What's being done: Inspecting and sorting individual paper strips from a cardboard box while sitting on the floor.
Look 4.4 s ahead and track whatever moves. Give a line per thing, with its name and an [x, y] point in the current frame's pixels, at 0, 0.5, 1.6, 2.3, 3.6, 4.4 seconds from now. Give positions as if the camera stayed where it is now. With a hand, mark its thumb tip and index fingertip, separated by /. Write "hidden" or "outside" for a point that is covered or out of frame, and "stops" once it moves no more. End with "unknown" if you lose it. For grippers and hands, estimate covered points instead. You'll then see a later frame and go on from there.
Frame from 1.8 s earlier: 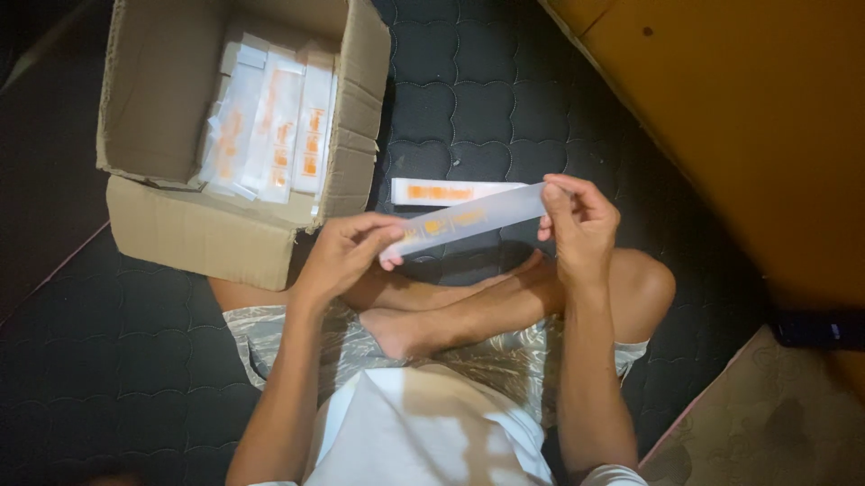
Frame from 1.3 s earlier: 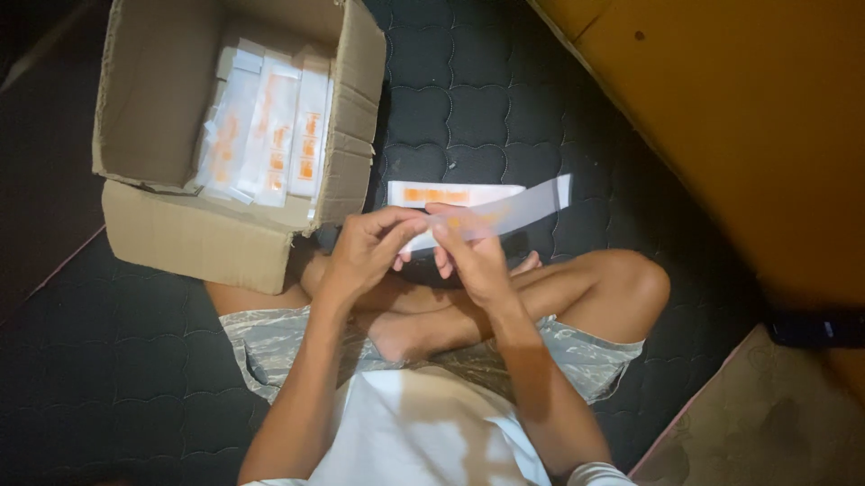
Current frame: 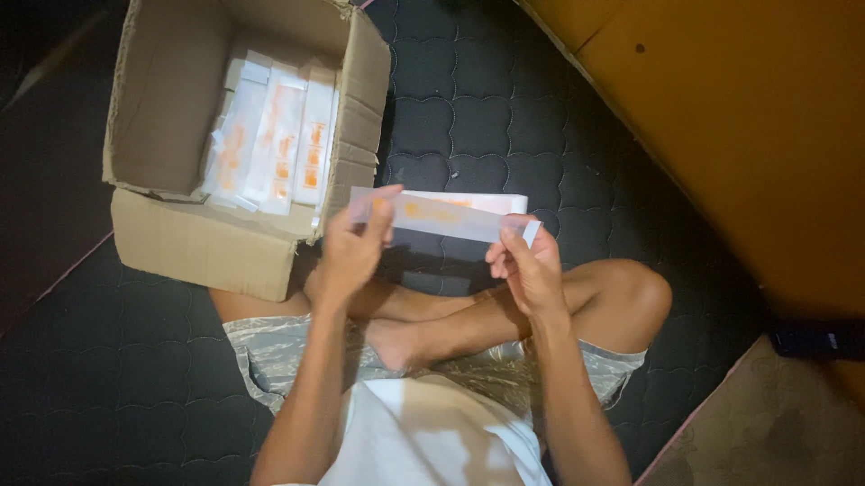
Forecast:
translucent paper strip with orange print: [443, 216] [394, 203] [458, 236] [459, 221] [445, 242] [429, 245]
left hand: [386, 205]/[400, 195] [388, 196]/[386, 215] [408, 260]/[416, 252] [397, 247]/[417, 229] [394, 252]/[400, 246] [389, 266]/[388, 246]
right hand: [504, 232]/[501, 221] [482, 226]/[487, 196] [530, 202]/[515, 188] [539, 217]/[511, 221] [521, 221]/[519, 208] [505, 221]/[499, 212]

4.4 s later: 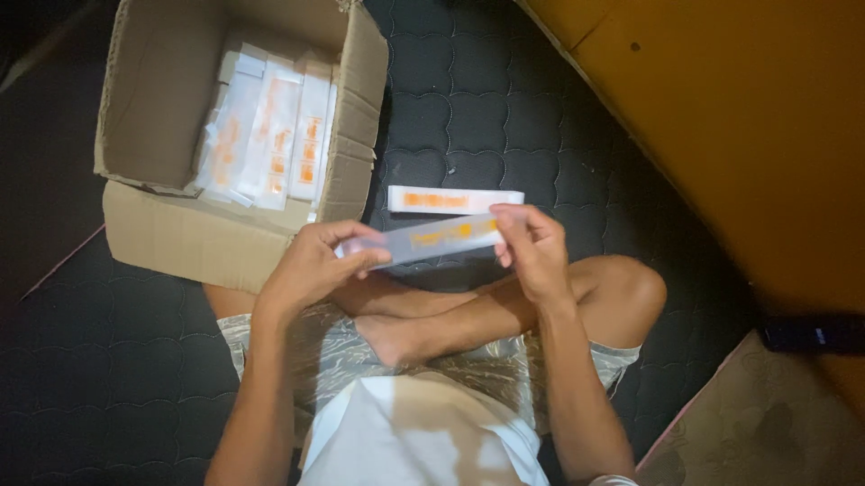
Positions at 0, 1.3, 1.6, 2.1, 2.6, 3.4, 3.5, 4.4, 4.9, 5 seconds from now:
translucent paper strip with orange print: [426, 240] [402, 251] [433, 242] [443, 227] [457, 206] [464, 204] [463, 205] [446, 197] stops
open cardboard box: [241, 124] [241, 124] [241, 124] [241, 124] [241, 124] [241, 124] [241, 124] [241, 124] [256, 111] [256, 116]
left hand: [386, 260]/[384, 241] [423, 235]/[405, 231] [463, 267]/[439, 230] [373, 223]/[375, 214] [379, 196]/[378, 195] [435, 229]/[436, 183] [430, 231]/[435, 183] [320, 135]/[331, 115] [331, 189]/[311, 167] [333, 191]/[311, 171]
right hand: [501, 216]/[494, 208] [463, 218]/[451, 202] [454, 227]/[448, 229] [527, 217]/[522, 213] [547, 201]/[543, 194] [523, 203]/[528, 196] [535, 201]/[541, 194] [473, 198]/[490, 159] [343, 185]/[375, 117] [339, 187]/[371, 118]

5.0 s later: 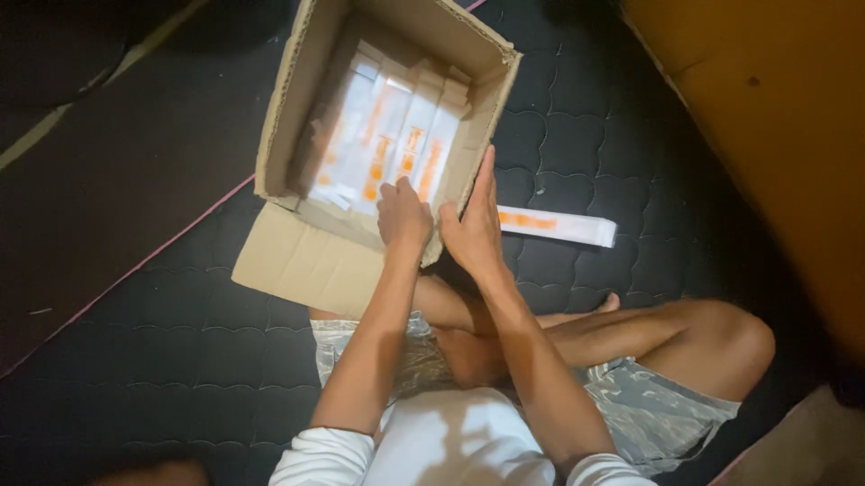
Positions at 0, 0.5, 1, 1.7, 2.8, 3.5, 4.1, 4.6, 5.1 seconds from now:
translucent paper strip with orange print: [411, 146] [413, 152] [409, 136] [458, 161] [563, 254] [544, 257] [575, 237] [600, 234] [575, 232]
left hand: [424, 206]/[404, 184] [411, 195]/[410, 204] [385, 160]/[395, 134] [408, 189]/[430, 173] [539, 267]/[532, 255] [564, 242]/[563, 248] [504, 223]/[507, 220] [513, 223]/[521, 220] [492, 226]/[496, 226]
right hand: [449, 211]/[491, 147] [451, 211]/[490, 147] [441, 201]/[482, 137] [510, 159]/[522, 129] [652, 209]/[635, 205] [568, 234]/[566, 239] [651, 234]/[652, 219] [624, 243]/[618, 211] [637, 229]/[622, 210]

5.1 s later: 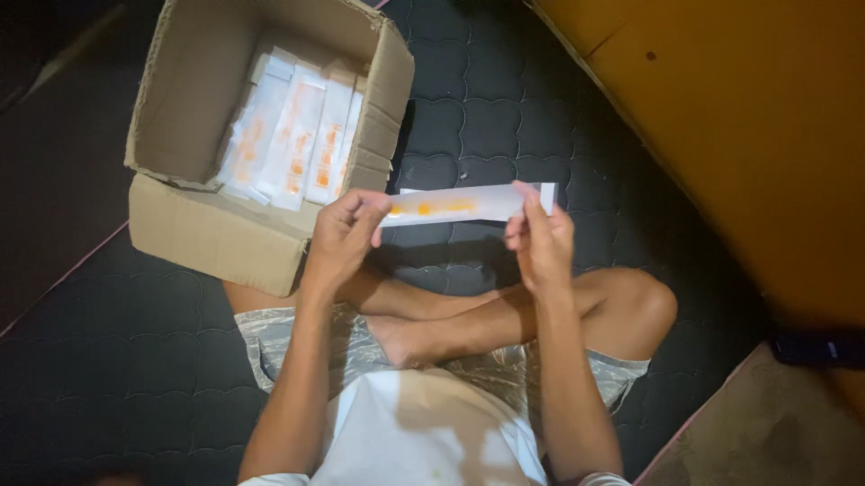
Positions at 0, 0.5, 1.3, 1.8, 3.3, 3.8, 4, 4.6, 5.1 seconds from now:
translucent paper strip with orange print: [466, 204] [466, 225] [480, 235] [489, 219] [418, 206] [420, 238] [421, 227] [425, 223] [401, 225]
left hand: [384, 202]/[391, 203] [414, 197]/[416, 172] [425, 249]/[431, 243] [427, 241]/[436, 241] [332, 182]/[360, 174] [460, 233]/[465, 207] [419, 222]/[428, 202] [353, 207]/[370, 166] [372, 195]/[400, 163]
right hand: [528, 198]/[518, 182] [529, 209]/[517, 203] [547, 205]/[539, 192] [471, 222]/[460, 221] [496, 226]/[488, 221] [481, 232]/[479, 226] [508, 225]/[506, 217] [518, 220]/[503, 217] [505, 216]/[499, 205]

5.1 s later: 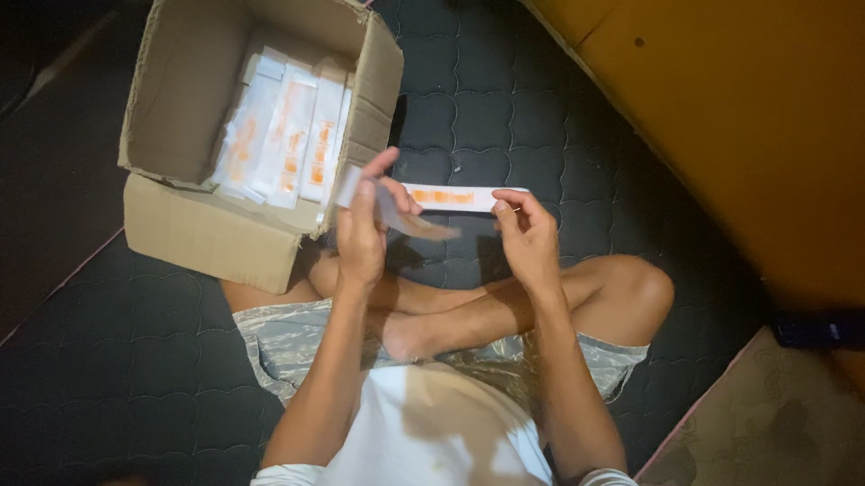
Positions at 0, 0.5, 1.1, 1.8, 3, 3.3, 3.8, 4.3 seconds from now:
translucent paper strip with orange print: [395, 213] [438, 226] [442, 227] [493, 195] [452, 215] [460, 217] [404, 217] [443, 217]
left hand: [365, 183]/[392, 153] [451, 210]/[462, 200] [390, 229]/[393, 222] [334, 190]/[359, 172] [420, 205]/[428, 195] [380, 209]/[390, 200] [436, 250]/[417, 186] [366, 211]/[375, 199]
right hand: [500, 204]/[493, 193] [458, 211]/[449, 206] [520, 209]/[516, 194] [586, 198]/[588, 188] [432, 227]/[432, 191] [469, 216]/[466, 191] [483, 226]/[476, 208] [513, 220]/[508, 200]

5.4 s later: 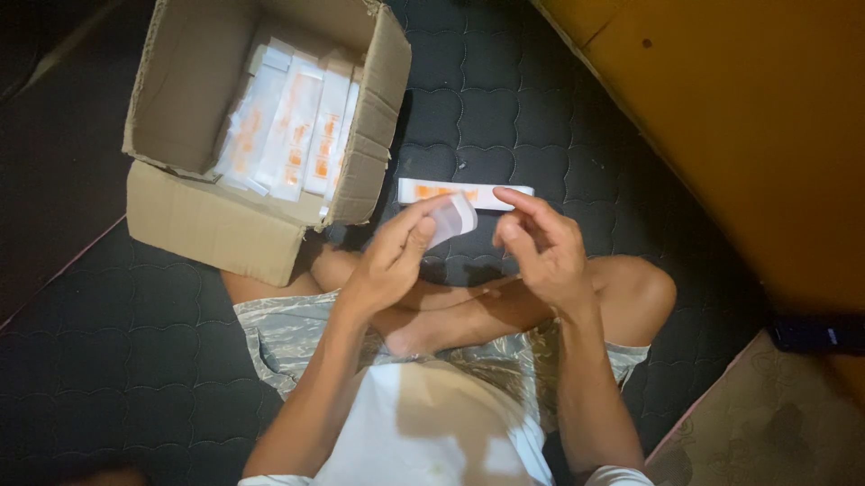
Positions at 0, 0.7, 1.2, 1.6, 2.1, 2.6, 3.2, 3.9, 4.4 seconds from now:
translucent paper strip with orange print: [446, 220] [472, 219] [469, 207] [477, 199] [475, 198] [467, 199] stops
open cardboard box: [265, 117] [265, 117] [265, 117] [265, 117] [265, 117] [265, 117] [265, 117] [265, 117] [297, 128]
left hand: [427, 219]/[457, 197] [408, 244]/[425, 230] [386, 214]/[404, 207] [419, 202]/[428, 176] [424, 200]/[428, 181] [436, 208]/[446, 178] [430, 193]/[434, 194] [306, 136]/[304, 132] [352, 192]/[339, 188]
right hand: [505, 224]/[496, 188] [535, 197]/[530, 205] [554, 191]/[543, 199] [546, 200]/[556, 175] [524, 198]/[529, 189] [496, 218]/[499, 183] [496, 219]/[498, 195] [381, 163]/[407, 119] [369, 207]/[412, 134]

